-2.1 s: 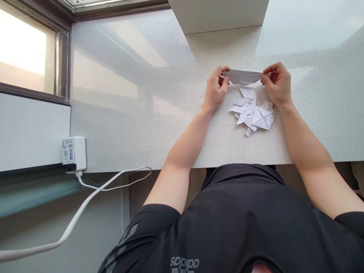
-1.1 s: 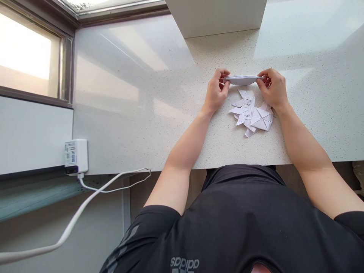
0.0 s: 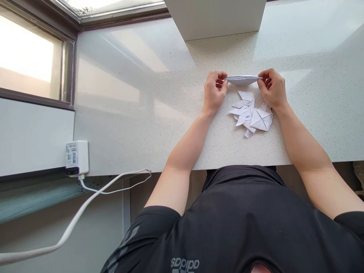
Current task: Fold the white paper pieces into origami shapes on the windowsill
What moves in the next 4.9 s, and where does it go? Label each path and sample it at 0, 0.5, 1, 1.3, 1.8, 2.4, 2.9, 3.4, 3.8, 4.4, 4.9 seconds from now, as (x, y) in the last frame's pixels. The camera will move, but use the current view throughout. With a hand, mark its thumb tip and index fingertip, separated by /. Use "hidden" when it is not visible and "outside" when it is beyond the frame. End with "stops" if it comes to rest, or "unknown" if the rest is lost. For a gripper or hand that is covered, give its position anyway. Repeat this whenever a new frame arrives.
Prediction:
stack of folded paper boats: (243, 80) (244, 80) (244, 80) (245, 79) (244, 80) (245, 80) (254, 67) (257, 47) (256, 45) stops
left hand: (231, 77)/(229, 77) (231, 77)/(229, 78) (231, 78)/(229, 79) (232, 78)/(230, 80) (230, 76)/(229, 80) (231, 78)/(229, 80) (233, 78)/(230, 75) (231, 77)/(231, 77) (231, 79)/(230, 78) (231, 78)/(230, 78) (236, 90)/(237, 87)
right hand: (251, 79)/(255, 78) (250, 80)/(255, 80) (252, 78)/(256, 79) (253, 76)/(256, 77) (254, 78)/(252, 73) (254, 78)/(253, 72) (266, 61)/(267, 61) (277, 46)/(272, 43) (276, 40)/(273, 45) (271, 49)/(280, 29) (262, 79)/(263, 79)

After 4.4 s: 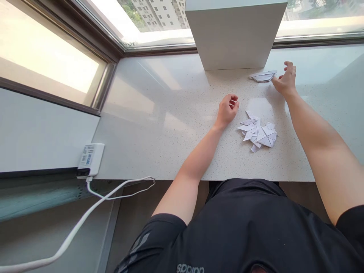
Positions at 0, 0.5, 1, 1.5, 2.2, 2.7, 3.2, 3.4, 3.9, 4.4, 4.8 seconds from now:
bent white origami piece: (253, 117) (253, 117) (251, 117) (239, 104) (240, 101) (244, 103) (247, 107) stops
bent white origami piece: (247, 130) (247, 130) (247, 130) (247, 130) (248, 130) (254, 117) (252, 109) (250, 108) (247, 105) stops
square folded white paper: (266, 136) (266, 136) (266, 136) (266, 136) (266, 136) (266, 136) (266, 136) (266, 136) (266, 136) (265, 137) (269, 123)
left hand: (239, 100)/(239, 100) (243, 110)/(245, 107) (247, 120)/(248, 114) (239, 100)/(236, 99) (237, 98)/(235, 100) (241, 101)/(238, 102) (246, 105)/(243, 107) (246, 107)/(244, 108) (243, 104)/(242, 105) stops
right hand: (273, 80)/(280, 66) (266, 102)/(267, 102) (257, 112)/(256, 111) (248, 124)/(251, 122) (247, 133)/(247, 128) (249, 112)/(251, 104) (247, 106)/(251, 98) (245, 107)/(250, 101) (250, 121)/(254, 115) (254, 140)/(253, 129) (258, 119)/(259, 113)

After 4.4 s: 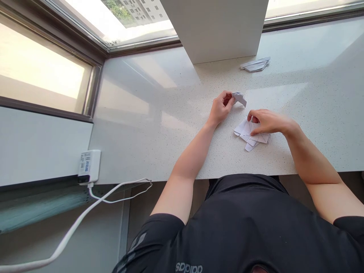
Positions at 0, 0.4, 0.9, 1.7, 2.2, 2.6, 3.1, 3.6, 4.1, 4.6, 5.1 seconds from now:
bent white origami piece: hidden hidden hidden hidden hidden hidden hidden (260, 126) (265, 118) (261, 94) (255, 96)
square folded white paper: (260, 131) (262, 117) (264, 112) (243, 112) stops
right hand: (251, 134)/(249, 123) (253, 112)/(254, 106) (263, 100)/(265, 94) (265, 120)/(269, 113) (259, 126)/(261, 118) (258, 128)/(260, 120) (258, 128)/(264, 123) (257, 132)/(260, 122) (261, 123)/(269, 116) (259, 92)/(264, 93) (256, 94)/(257, 93)

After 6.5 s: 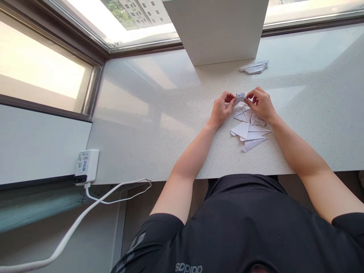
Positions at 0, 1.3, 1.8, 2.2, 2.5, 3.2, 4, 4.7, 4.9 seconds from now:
bent white origami piece: (240, 97) (241, 98) (260, 81) (285, 64) (283, 61) stops
bent white origami piece: (240, 98) (241, 98) (260, 81) (285, 64) (283, 61) stops
bent white origami piece: (242, 99) (242, 99) (260, 82) (285, 64) (283, 61) stops
square folded white paper: (259, 119) (259, 119) (259, 119) (259, 119) (259, 119) (259, 119) (265, 115) stops
left hand: (239, 97)/(235, 100) (240, 100)/(237, 102) (239, 101)/(236, 100) (238, 100)/(236, 102) (237, 101)/(237, 102) (237, 100)/(237, 102) (243, 117)/(244, 106) (243, 114)/(241, 106) (242, 113)/(240, 104)
right hand: (240, 99)/(245, 100) (241, 99)/(246, 101) (261, 86)/(265, 84) (291, 69)/(291, 66) (291, 66)/(293, 63) (298, 66)/(300, 57) (258, 106)/(258, 106) (260, 114)/(264, 110) (260, 109)/(264, 107)

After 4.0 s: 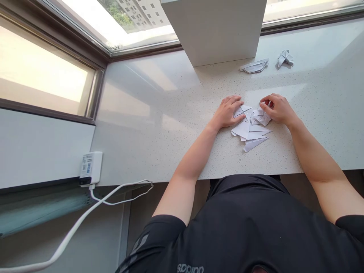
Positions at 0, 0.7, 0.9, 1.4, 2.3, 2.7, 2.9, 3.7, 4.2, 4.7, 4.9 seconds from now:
square folded white paper: (243, 112) (241, 110) (240, 109) (239, 105) (238, 105) (237, 98) stops
square folded white paper: (264, 114) (265, 115) (265, 113) (265, 114) (264, 114) (262, 110) (252, 105) (237, 100) stops
left hand: (243, 117)/(244, 106) (243, 114)/(241, 105) (242, 112)/(240, 104) (244, 109)/(238, 102) (236, 103)/(234, 91) (233, 96)/(231, 94) (231, 94)/(231, 94) (232, 92)/(232, 93) (234, 94)/(233, 93) (237, 97)/(234, 101) (236, 96)/(233, 101)
right hand: (258, 105)/(258, 106) (261, 113)/(264, 109) (260, 108)/(265, 106) (260, 109)/(262, 107) (261, 109)/(263, 106) (260, 102)/(265, 102) (254, 98)/(260, 97) (239, 93)/(247, 93) (238, 91)/(245, 91) (243, 98)/(250, 91) (254, 113)/(256, 103)

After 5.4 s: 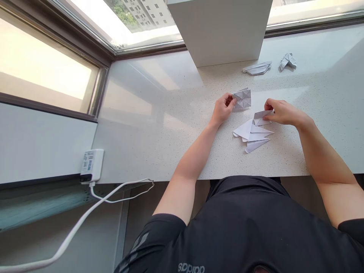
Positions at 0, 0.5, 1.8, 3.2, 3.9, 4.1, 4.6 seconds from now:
square folded white paper: (242, 99) (241, 97) (244, 99) (243, 100) (257, 89) (261, 88) (261, 88)
square folded white paper: (242, 101) (241, 100) (244, 100) (243, 101) (257, 89) (261, 88) (261, 88)
square folded white paper: (263, 118) (250, 100) (244, 101) (244, 102) (257, 90) (261, 89) (261, 89)
right hand: (260, 120)/(266, 113) (245, 101)/(253, 97) (245, 105)/(249, 101) (246, 107)/(253, 105) (258, 90)/(266, 91) (265, 90)/(270, 90) (264, 89)/(270, 88)

